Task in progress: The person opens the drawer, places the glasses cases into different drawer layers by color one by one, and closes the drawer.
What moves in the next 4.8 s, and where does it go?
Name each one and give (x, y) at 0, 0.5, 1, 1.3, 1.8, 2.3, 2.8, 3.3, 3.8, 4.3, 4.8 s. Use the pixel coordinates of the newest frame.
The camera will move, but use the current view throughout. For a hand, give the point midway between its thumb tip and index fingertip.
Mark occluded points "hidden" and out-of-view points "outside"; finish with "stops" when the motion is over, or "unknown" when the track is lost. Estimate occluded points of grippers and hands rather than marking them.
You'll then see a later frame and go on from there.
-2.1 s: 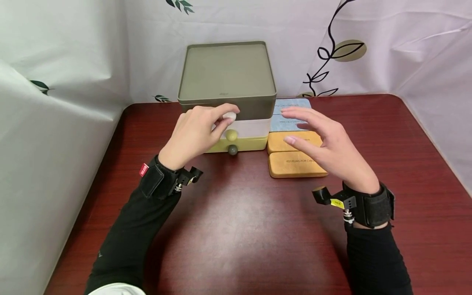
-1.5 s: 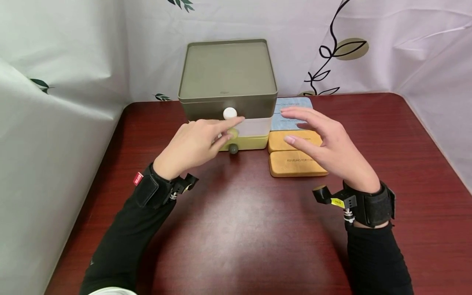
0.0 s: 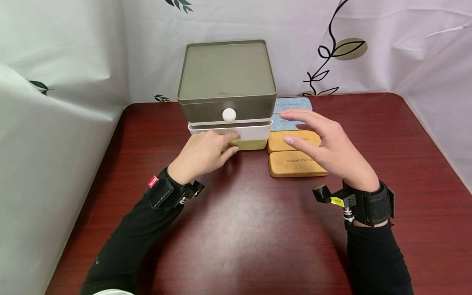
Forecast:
white drawer with yellow-green knob: (231, 131) (229, 134) (230, 137) (229, 138) (228, 140) (229, 143) (228, 146) (227, 149) (227, 152) (227, 154) (226, 157)
left hand: (234, 144) (232, 153) (232, 160) (229, 162) (227, 164) (226, 171) (225, 179) (223, 185) (223, 193) (221, 198) (221, 203)

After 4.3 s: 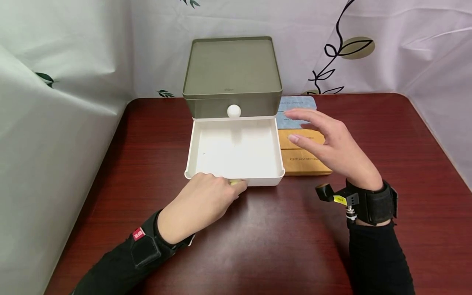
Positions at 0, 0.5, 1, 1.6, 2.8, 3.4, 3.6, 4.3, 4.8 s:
orange-yellow glasses case: (302, 161) (302, 161) (302, 161) (302, 161) (300, 162) (300, 165) (300, 165) (301, 162) (302, 151)
right hand: (287, 128) (287, 128) (287, 128) (287, 135) (293, 164) (294, 168) (293, 168) (293, 165) (298, 153)

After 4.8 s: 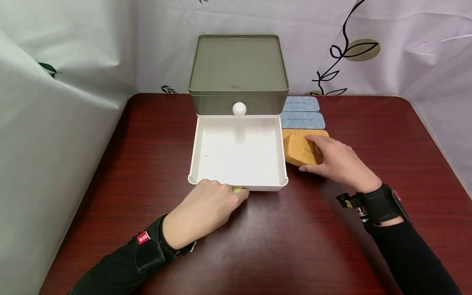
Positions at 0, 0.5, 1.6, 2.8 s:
orange-yellow glasses case: (305, 151) (306, 140) (316, 123) (292, 117)
right hand: (302, 153) (305, 143) (315, 121) (289, 118)

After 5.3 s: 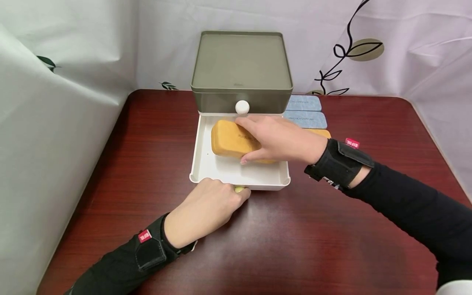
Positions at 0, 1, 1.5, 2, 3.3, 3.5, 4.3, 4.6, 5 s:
orange-yellow glasses case: (245, 142) (243, 148) (242, 149) (242, 150) (242, 147) (242, 145) (239, 137) (238, 135) (238, 133)
right hand: (234, 144) (233, 154) (231, 155) (236, 152) (250, 152) (249, 149) (245, 142) stops

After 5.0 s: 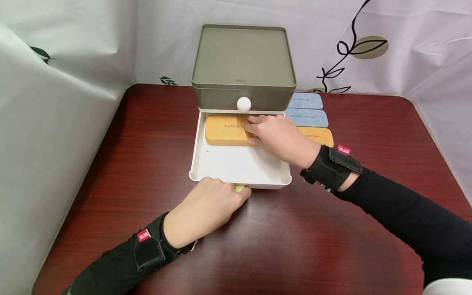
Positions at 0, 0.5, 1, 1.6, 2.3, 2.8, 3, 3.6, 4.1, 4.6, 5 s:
right hand: (246, 136) (246, 134) (245, 132) (247, 135) (255, 134) (263, 129) (275, 121) (291, 126) (290, 136) stops

